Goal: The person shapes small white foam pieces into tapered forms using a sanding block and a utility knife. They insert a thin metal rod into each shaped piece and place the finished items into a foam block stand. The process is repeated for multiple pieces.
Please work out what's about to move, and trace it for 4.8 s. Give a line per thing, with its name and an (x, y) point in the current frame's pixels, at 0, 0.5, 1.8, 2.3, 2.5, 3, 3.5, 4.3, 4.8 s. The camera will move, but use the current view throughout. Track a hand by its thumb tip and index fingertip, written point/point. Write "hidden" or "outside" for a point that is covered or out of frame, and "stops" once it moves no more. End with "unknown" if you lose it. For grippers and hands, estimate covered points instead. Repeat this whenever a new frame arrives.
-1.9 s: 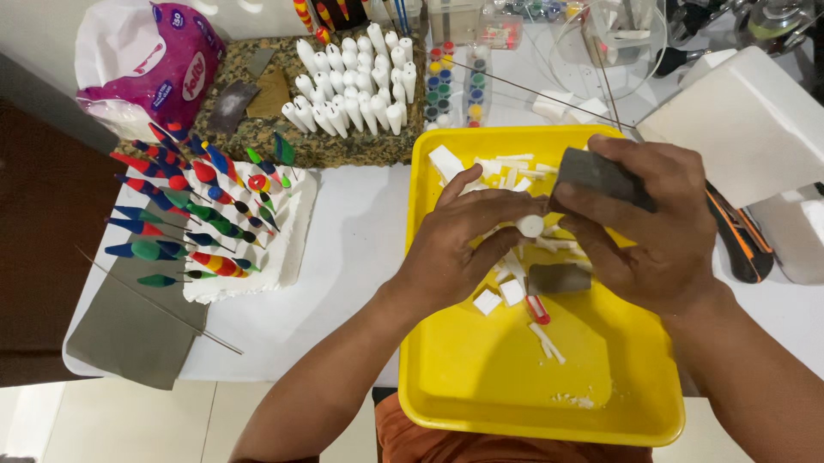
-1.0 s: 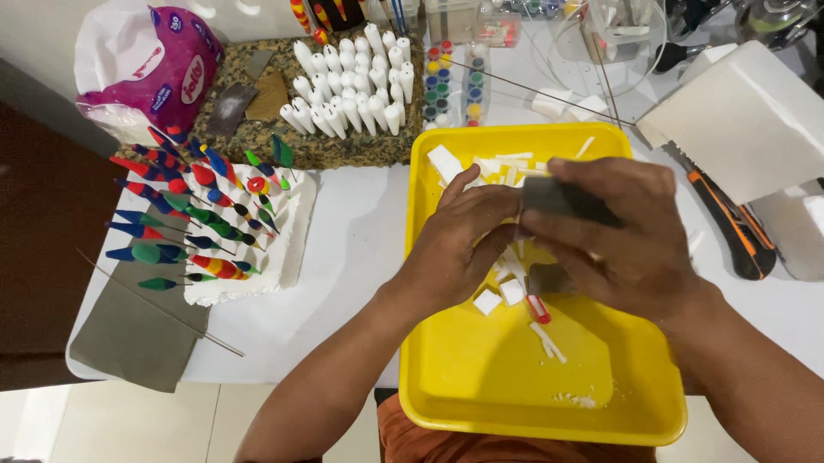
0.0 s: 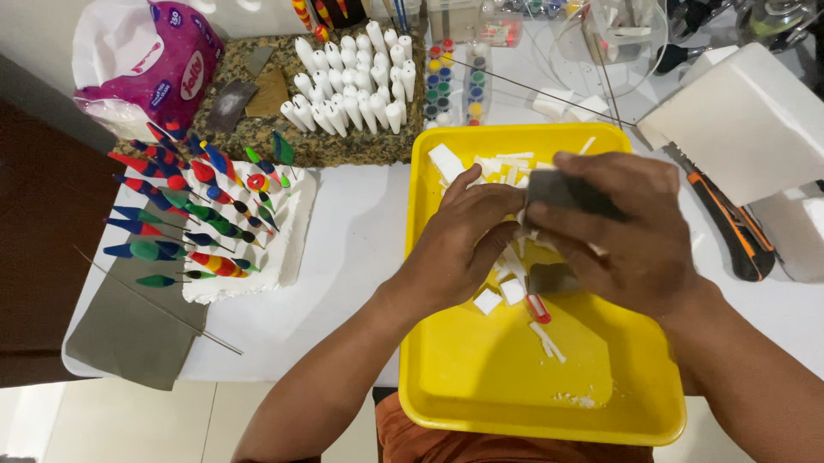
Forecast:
dark gray sanding block: (574, 198) (580, 206) (592, 185) (553, 215) (592, 189) (572, 198) (570, 208) (557, 227) (557, 227)
left hand: (514, 226)/(526, 210) (506, 225)/(528, 204) (509, 221)/(531, 200) (497, 226)/(515, 220) (511, 224)/(533, 201) (504, 219)/(519, 202) (514, 231)/(545, 212) (515, 226)/(540, 207) (519, 225)/(532, 204)
right hand: (542, 229)/(533, 213) (553, 234)/(545, 220) (556, 210)/(558, 192) (534, 254)/(520, 231) (552, 218)/(556, 205) (545, 224)/(539, 206) (551, 228)/(539, 195) (553, 249)/(578, 175) (547, 284)/(535, 255)

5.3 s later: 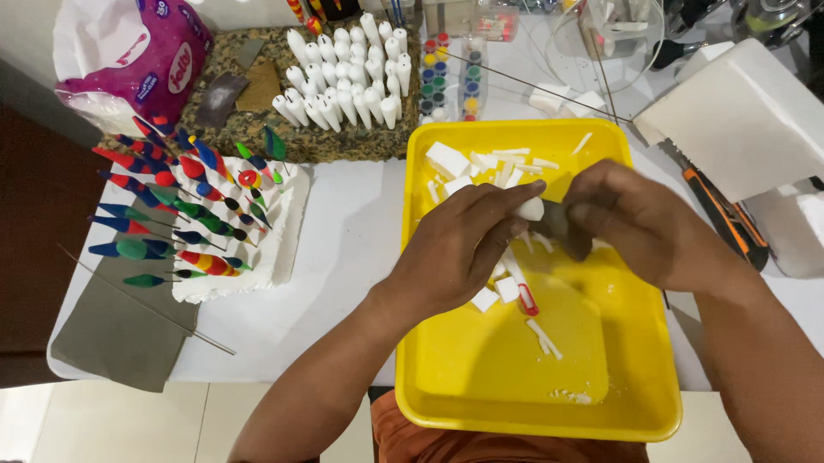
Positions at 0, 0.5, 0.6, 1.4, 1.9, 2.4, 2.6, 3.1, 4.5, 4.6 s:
small folded sandpaper: (578, 231) (558, 212) (548, 210) (556, 204) (565, 194) (548, 209) (548, 204) (550, 231) (552, 227) (547, 235)
left hand: (520, 225)/(539, 186) (516, 221)/(527, 204) (514, 221)/(520, 212) (511, 220)/(522, 208) (507, 218)/(531, 200) (510, 218)/(528, 202) (509, 213)/(521, 201) (512, 214)/(520, 199) (503, 222)/(513, 207) (507, 222)/(513, 210)
right hand: (579, 208)/(573, 215) (552, 224)/(541, 200) (547, 229)/(541, 205) (583, 204)/(550, 196) (579, 194)/(552, 186) (582, 213)/(558, 213) (573, 208)/(542, 200) (564, 227)/(534, 222) (570, 217)/(537, 217) (575, 227)/(533, 230)

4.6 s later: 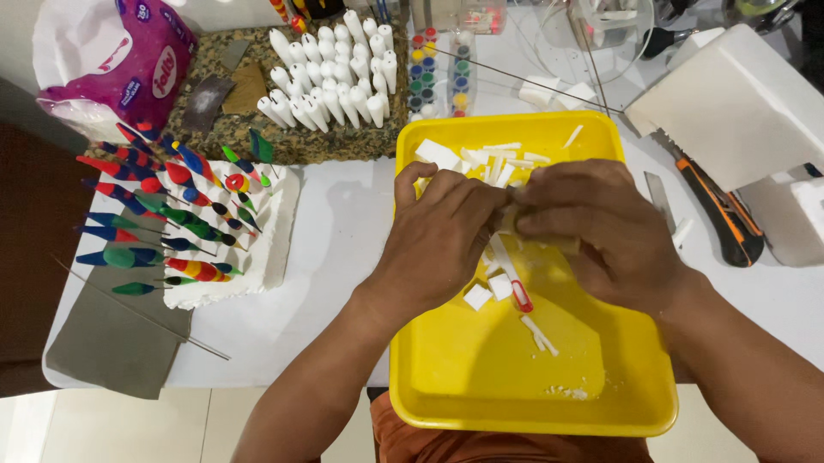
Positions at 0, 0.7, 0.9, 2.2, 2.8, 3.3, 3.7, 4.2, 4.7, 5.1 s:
tapered white foam piece: hidden (505, 211) (510, 215) (441, 171) (426, 150) (455, 166) (493, 203) (489, 202) (474, 190) (450, 179)
small folded sandpaper: (534, 231) (544, 217) (546, 214) (526, 256) (533, 261) stops
long thin metal rod: (523, 78) (523, 78) (523, 78) (523, 78) (523, 78) (523, 78) (515, 74) (516, 35) (569, 92) (629, 159)
thin pale stick: hidden hidden hidden (511, 216) (531, 186) (540, 218) stops
left hand: (495, 218)/(501, 206) (486, 221)/(496, 211) (491, 220)/(497, 213) (452, 182)/(452, 145) (430, 162)/(418, 139) (462, 180)/(450, 154) (500, 220)/(500, 195) (499, 219)/(500, 194) (482, 208)/(486, 177) (446, 197)/(467, 168)
right hand: (564, 221)/(521, 226) (559, 223)/(520, 223) (569, 196)/(530, 199) (513, 223)/(519, 252) (544, 195)/(536, 181) (572, 146)/(554, 150) (493, 77)/(489, 55) (508, 40)/(501, 37) unknown

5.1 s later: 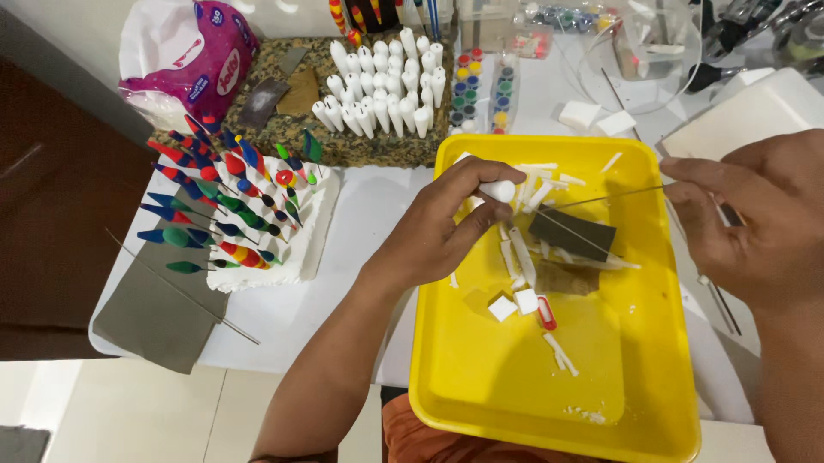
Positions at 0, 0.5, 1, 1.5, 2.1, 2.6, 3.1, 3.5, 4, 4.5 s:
tapered white foam piece: (498, 190) (506, 193) (499, 192) (493, 188) (495, 190) (495, 192) (502, 201) (514, 200) (534, 194) (559, 213)
long thin metal rod: (682, 184) (673, 191) (667, 183) (664, 187) (665, 188) (661, 192) (648, 204) (651, 202) (674, 192) (741, 194)
left hand: (492, 207)/(517, 181) (502, 205)/(523, 180) (503, 205)/(519, 177) (503, 201)/(512, 172) (505, 202)/(514, 173) (505, 205)/(512, 176) (513, 215)/(518, 184) (516, 221)/(520, 173) (501, 201)/(506, 201) (530, 224)/(532, 220)
right hand: (675, 183)/(674, 161) (712, 178)/(709, 168) (708, 176)/(704, 161) (699, 175)/(695, 164) (698, 180)/(695, 161) (659, 178)/(655, 180) (627, 189)/(633, 199) (624, 192)/(628, 196) (638, 183)/(636, 191) (600, 211)/(602, 210)

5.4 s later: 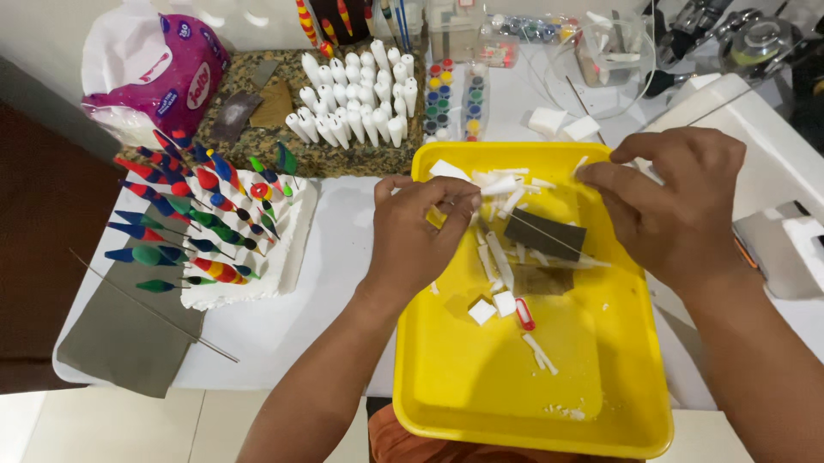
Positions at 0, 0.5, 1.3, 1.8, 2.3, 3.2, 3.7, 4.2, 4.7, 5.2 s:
tapered white foam piece: (498, 186) (478, 168) (478, 167) (373, 133) (358, 137) (351, 136) stops
long thin metal rod: (631, 162) (644, 97) (605, 119) stops
left hand: (475, 200)/(475, 197) (457, 184)/(457, 182) (461, 185)/(461, 181) (329, 160)/(329, 132) (332, 167)/(331, 148) (360, 175)/(353, 152) (375, 173)/(359, 139) (360, 162)/(358, 145) (361, 155)/(359, 150) (361, 158)/(359, 156)
right hand: (596, 170)/(582, 177) (535, 141)/(527, 132) (499, 154)/(499, 152) (386, 111)/(385, 115) (349, 110)/(354, 113) (355, 122)/(357, 124) (368, 130)/(361, 125) (357, 118)/(359, 122) (365, 123)/(360, 123) (360, 127)/(355, 121)

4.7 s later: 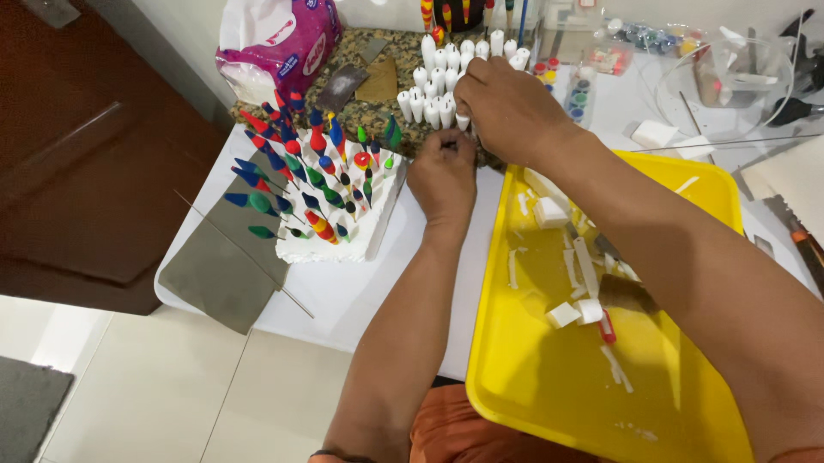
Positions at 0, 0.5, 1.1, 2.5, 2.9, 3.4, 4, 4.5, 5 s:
thin pale stick: hidden hidden hidden (663, 236) (722, 220) (732, 199) (703, 240) (733, 233) (675, 263)
small white foam cube: (590, 311) (590, 311) (590, 311) (590, 311) (593, 299) (591, 291) (584, 307) stops
left hand: (463, 141)/(461, 136) (461, 144)/(460, 141) (463, 141)/(460, 142) (620, 338)/(630, 290) (601, 311)/(601, 286) (593, 306)/(604, 280) (585, 319)/(609, 299) (583, 315)/(603, 293) (587, 314)/(602, 296)
right hand: (476, 110)/(470, 109) (469, 113)/(465, 106) (465, 106)/(467, 114) (656, 251)/(645, 249) (690, 229)/(694, 229) (687, 224)/(729, 134) (665, 258)/(667, 241) (720, 233)/(699, 222) (647, 280)/(637, 269)

